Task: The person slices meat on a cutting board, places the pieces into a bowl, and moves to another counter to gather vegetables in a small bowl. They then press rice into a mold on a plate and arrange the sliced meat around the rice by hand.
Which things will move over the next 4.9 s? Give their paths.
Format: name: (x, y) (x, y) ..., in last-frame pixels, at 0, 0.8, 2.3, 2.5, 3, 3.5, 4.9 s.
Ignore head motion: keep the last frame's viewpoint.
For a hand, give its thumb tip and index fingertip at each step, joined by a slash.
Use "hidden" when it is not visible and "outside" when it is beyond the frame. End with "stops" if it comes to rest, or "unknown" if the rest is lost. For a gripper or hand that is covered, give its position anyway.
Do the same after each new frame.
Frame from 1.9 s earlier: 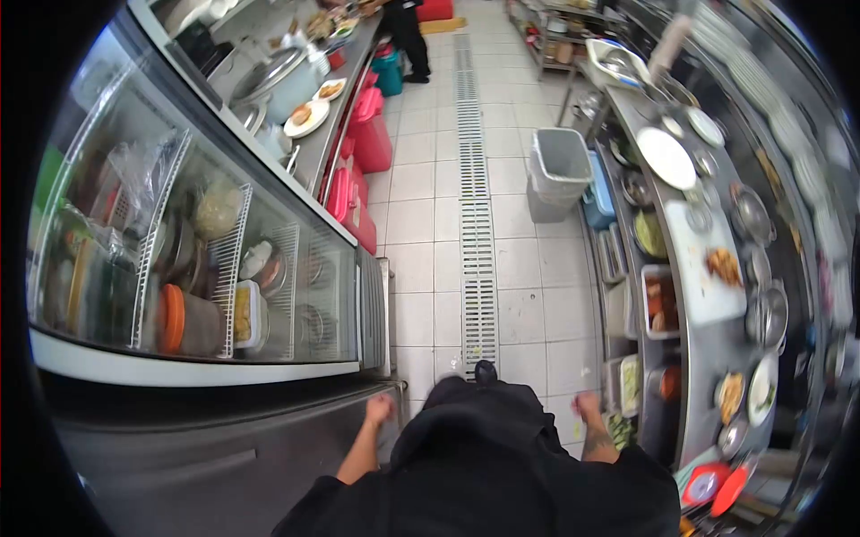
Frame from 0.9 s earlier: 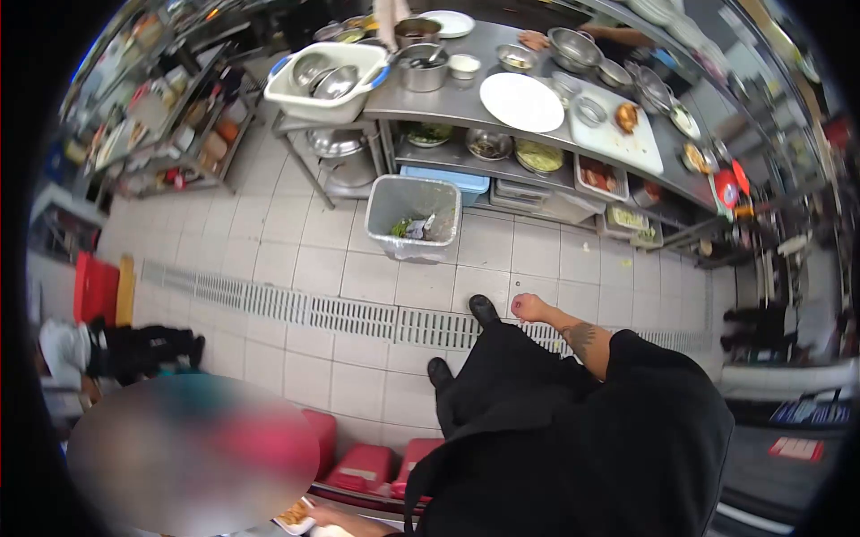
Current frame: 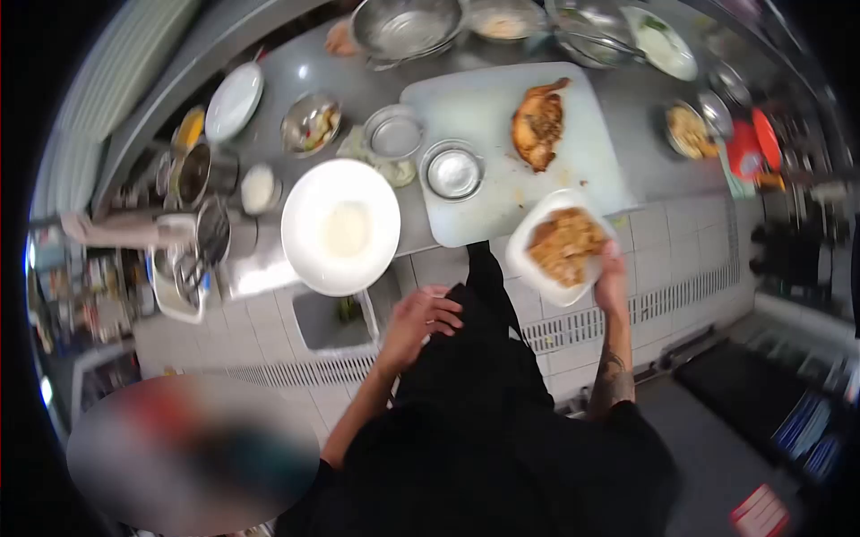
small white square dish: (562, 247) (580, 215) (612, 173) stops
large round white plate: (340, 227) (300, 229) (328, 217) stops
portion of sliced roast meat: (558, 258) (578, 228) (592, 192) stops
left hand: (418, 286)/(440, 288) (266, 267)/(275, 263) (555, 144)/(545, 125) (581, 173)/(569, 148) (574, 173)/(564, 154) (584, 199)/(584, 176) (580, 179)/(579, 167)
right hand: (604, 242)/(592, 240) (615, 185)/(602, 186) (623, 160)/(622, 146) (613, 179)/(608, 168) (602, 183)/(594, 169) (603, 183)/(594, 167) (594, 186)/(585, 165)

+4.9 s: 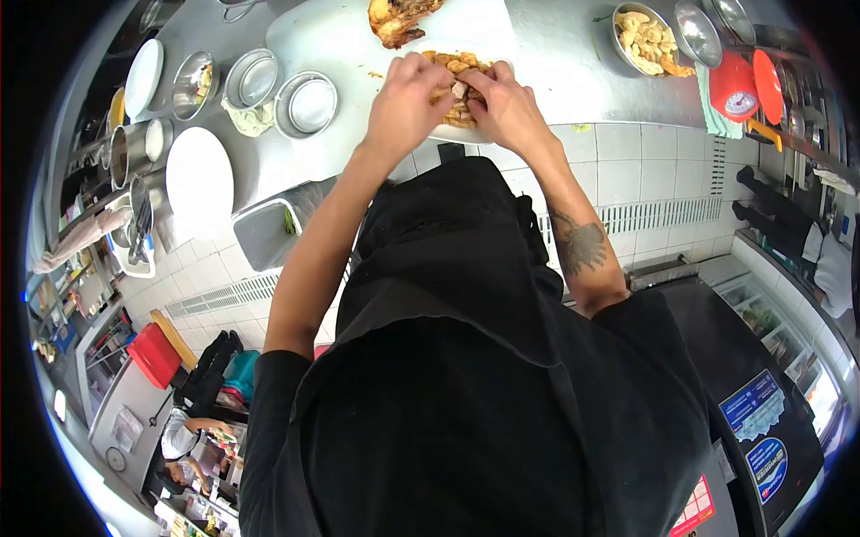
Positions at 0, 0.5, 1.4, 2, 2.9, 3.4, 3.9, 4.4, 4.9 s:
left hand: (448, 94)/(445, 79) (456, 108)/(457, 97) (453, 115)/(453, 105) (463, 111)/(461, 75) (459, 115)/(460, 79) (461, 117)/(462, 78) (459, 115)/(460, 78) (456, 115)/(463, 80) (432, 119)/(440, 77)
right hand: (474, 100)/(462, 75) (474, 100)/(461, 73) (475, 97)/(459, 85) (485, 90)/(469, 73) (484, 99)/(482, 87) (482, 97)/(484, 85) (486, 92)/(480, 79) (497, 100)/(490, 83) (483, 123)/(483, 87)

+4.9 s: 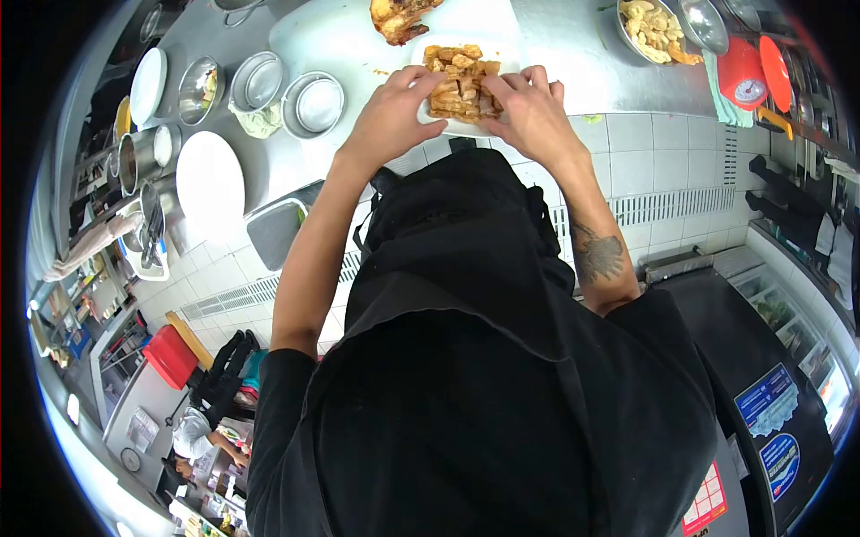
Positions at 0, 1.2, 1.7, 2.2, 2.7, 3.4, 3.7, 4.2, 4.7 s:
portion of sliced roast meat: (462, 101) (464, 106) (467, 107) (466, 106) (468, 106) (476, 107) stops
left hand: (439, 114)/(446, 72) (454, 116)/(466, 76) (462, 120)/(471, 75) (462, 117)/(469, 75) (461, 117)/(471, 77) (465, 118)/(468, 81) stops

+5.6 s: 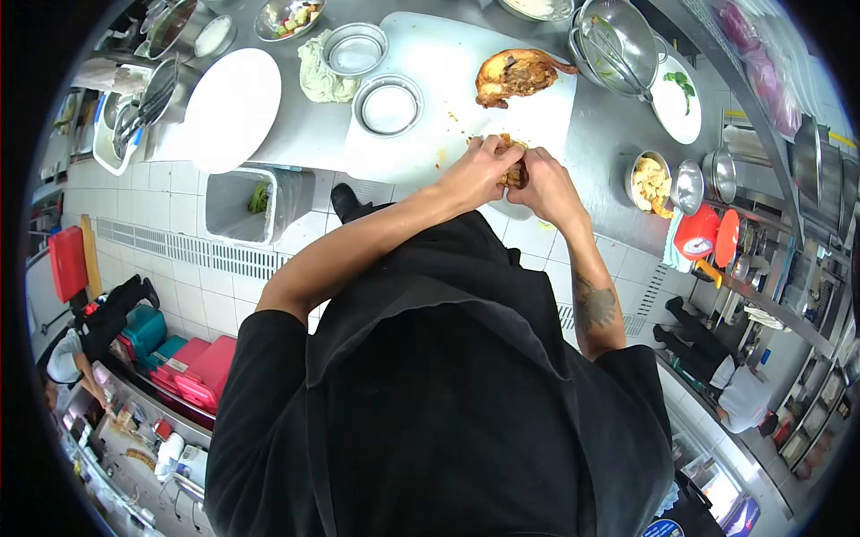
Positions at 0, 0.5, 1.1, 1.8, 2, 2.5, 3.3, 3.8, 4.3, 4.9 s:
portion of sliced roast meat: (512, 169) (366, 96) (252, 103) (250, 105) (247, 105) (244, 111) (243, 123) stops
left hand: (500, 183)/(523, 149) (363, 115)/(354, 69) (263, 110)/(239, 99) (259, 113)/(239, 109) (260, 111)/(240, 106) (254, 127)/(236, 111) (206, 151)/(199, 146) (194, 140)/(189, 133) (218, 135)/(221, 115) (222, 135)/(226, 119)
right hand: (516, 189)/(524, 163) (380, 106)/(373, 76) (268, 95)/(252, 94) (266, 84)/(247, 89) (262, 88)/(243, 89) (260, 104)/(244, 95) (258, 127)/(255, 105) (258, 121)/(252, 99) (264, 111)/(256, 98) (258, 119)/(257, 100)

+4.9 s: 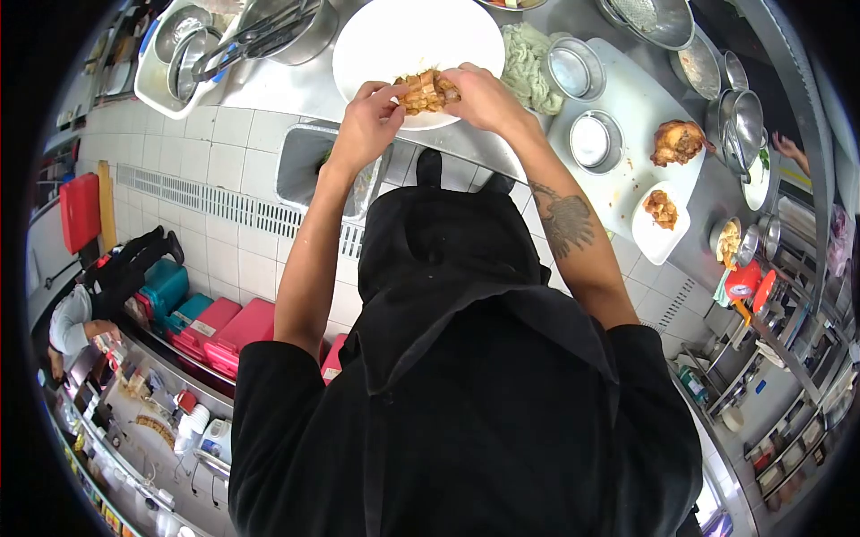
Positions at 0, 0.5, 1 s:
left hand: (400, 104)/(407, 85) (406, 106)/(403, 81) (380, 102)/(376, 81)
right hand: (450, 100)/(446, 75) (450, 78)/(449, 65) (508, 90)/(507, 75)

